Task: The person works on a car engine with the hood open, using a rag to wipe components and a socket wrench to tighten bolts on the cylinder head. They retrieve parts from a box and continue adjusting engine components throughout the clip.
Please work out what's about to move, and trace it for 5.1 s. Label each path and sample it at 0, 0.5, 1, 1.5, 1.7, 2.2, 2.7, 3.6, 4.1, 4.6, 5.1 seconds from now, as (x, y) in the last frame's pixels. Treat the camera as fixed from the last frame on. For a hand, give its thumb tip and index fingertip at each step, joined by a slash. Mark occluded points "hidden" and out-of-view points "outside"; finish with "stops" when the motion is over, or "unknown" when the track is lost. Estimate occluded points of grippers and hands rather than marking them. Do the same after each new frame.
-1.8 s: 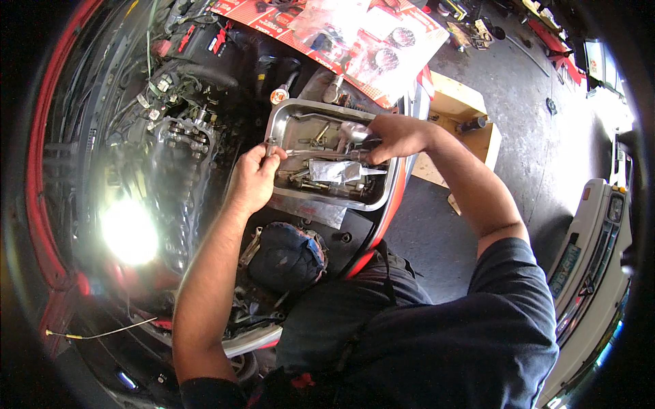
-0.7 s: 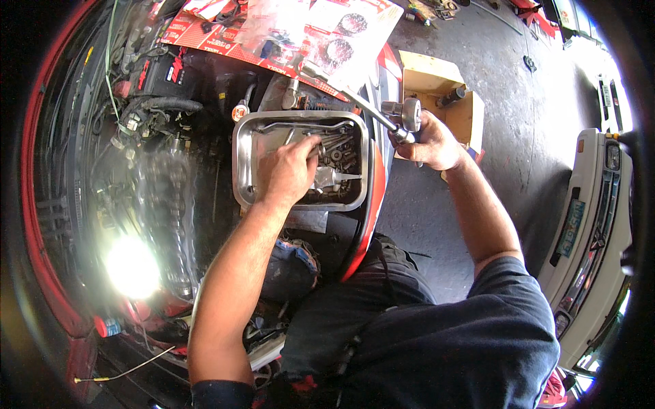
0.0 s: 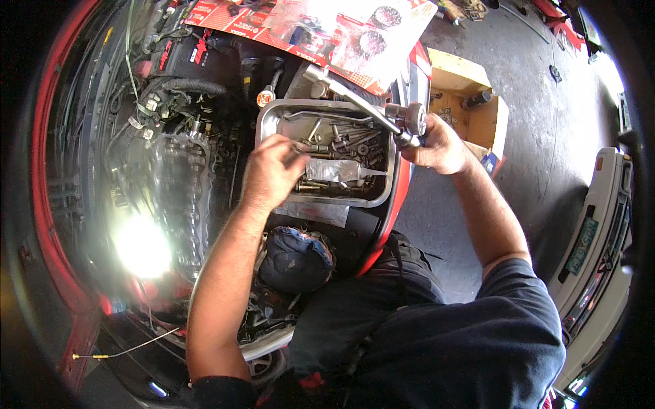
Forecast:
chrome ratchet wrench with extension bar: (399, 124) (430, 140) (438, 141) (373, 126) (338, 123) (341, 115) (310, 108) (319, 121) (319, 121) (319, 121) hidden
silver sealant tube: (335, 170) (339, 157) (343, 134) (329, 139) stops
long steel bolt: hidden hidden hidden hidden hidden hidden hidden (266, 323) (256, 360) (272, 359) (275, 362)
long steel bolt: hidden hidden hidden hidden hidden hidden hidden (271, 318) (265, 352) (273, 356) (281, 350)
left hand: (306, 161)/(302, 147) (312, 162)/(308, 141) (321, 139)/(319, 123) (331, 176)/(333, 167) (332, 178)/(332, 165) (330, 169)/(336, 157) (329, 174)/(333, 160) (262, 326)/(249, 304) (265, 364)/(245, 349) (278, 361)/(267, 350) (278, 364)/(274, 355)
right hand: (405, 155)/(397, 140) (428, 173)/(416, 145) (435, 175)/(433, 162) (384, 156)/(374, 126) (359, 146)/(355, 121) (352, 121)/(354, 101) (322, 116)/(316, 106) (303, 285)/(284, 268) (285, 355)/(288, 345) (285, 365)/(278, 354) (284, 369)/(281, 355)

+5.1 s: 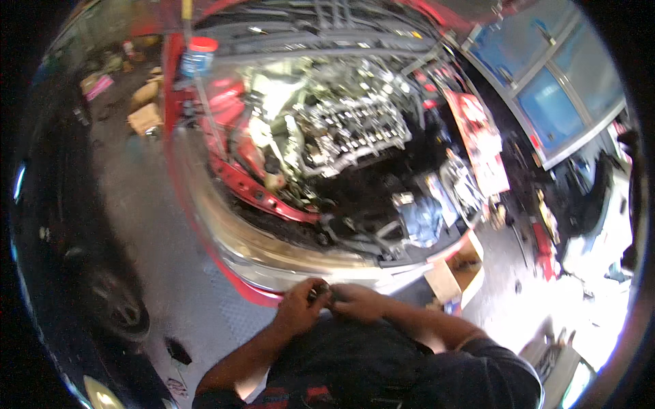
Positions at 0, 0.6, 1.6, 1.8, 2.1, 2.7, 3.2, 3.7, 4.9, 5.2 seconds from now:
black engine mount bracket with silver arm: (363, 235) (363, 235) (375, 226) (370, 226) (372, 216) (349, 222) (379, 219) (375, 181) (290, 143) (292, 143)
long steel bolt: (314, 293) (332, 285) (312, 250) (311, 247) (311, 269) (359, 278) (399, 283) (323, 254) hidden hidden
long steel bolt: (361, 274) (360, 279) hidden hidden hidden (450, 249) (436, 232) (421, 172) hidden hidden
left hand: (327, 294)/(321, 284) (319, 279)/(321, 271) (307, 238)/(309, 228) (303, 234)/(307, 226) (328, 236)/(331, 236) (333, 227)/(347, 209) (391, 244)/(392, 237) (336, 226)/(336, 221) (275, 136)/(283, 146) (274, 138)/(281, 147)
right hand: (329, 304)/(321, 292) (359, 276)/(357, 268) (392, 231)/(401, 227) (394, 227)/(399, 223) (392, 228)/(394, 219) (432, 246)/(421, 255) (418, 254)/(406, 228) (401, 182)/(392, 173) (279, 144)/(295, 142) (279, 142)/(300, 152)

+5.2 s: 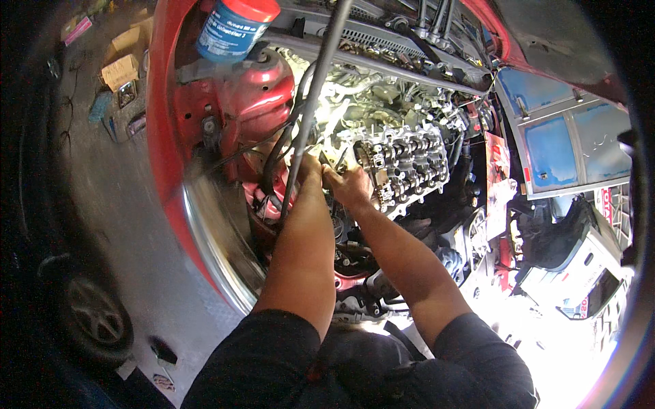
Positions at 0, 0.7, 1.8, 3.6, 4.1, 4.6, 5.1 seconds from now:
left hand: (302, 147)/(307, 157) (304, 138)/(305, 147) (305, 140)/(314, 140) (308, 140)/(316, 142) (314, 141)/(309, 149) (303, 140)/(304, 148) (308, 144)/(302, 147)
right hand: (323, 170)/(343, 184) (325, 176)/(344, 177) (320, 174)/(345, 175) (338, 184)/(342, 183) (337, 180)/(339, 184) (332, 185)/(332, 187) (335, 186)/(336, 186)

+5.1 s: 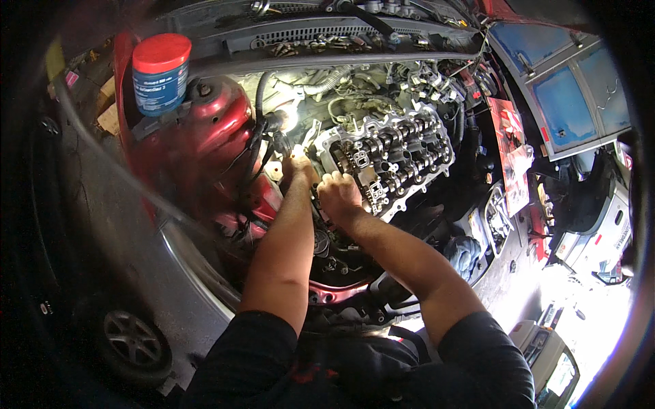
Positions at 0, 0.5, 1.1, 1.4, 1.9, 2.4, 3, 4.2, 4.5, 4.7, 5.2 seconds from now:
black engine mount bracket with silver arm: (316, 167) (312, 167) (312, 170) (311, 170) (312, 170) (310, 171) (312, 173) (325, 182) (326, 179) (320, 184) (307, 189)
long steel bolt: hidden hidden hidden hidden hidden hidden hidden (339, 235) (337, 223) (326, 219) (315, 225)
left hand: (298, 150)/(294, 154) (296, 147)/(297, 159) (299, 149)/(300, 158) (293, 147)/(299, 152) (297, 147)/(301, 151) (291, 152)/(294, 150) (297, 144)/(299, 151) (318, 158)/(306, 170) (315, 158)/(306, 165) (313, 159)/(306, 171) (301, 164)/(302, 167)
right hand: (325, 192)/(326, 192) (322, 187)/(325, 187) (322, 188)/(324, 189) (321, 190)/(324, 190) (320, 190)/(322, 190) (319, 191)/(322, 191) (320, 189)/(323, 190) (338, 237)/(338, 243) (339, 225)/(340, 225) (330, 222)/(329, 219) (318, 222)/(312, 218)

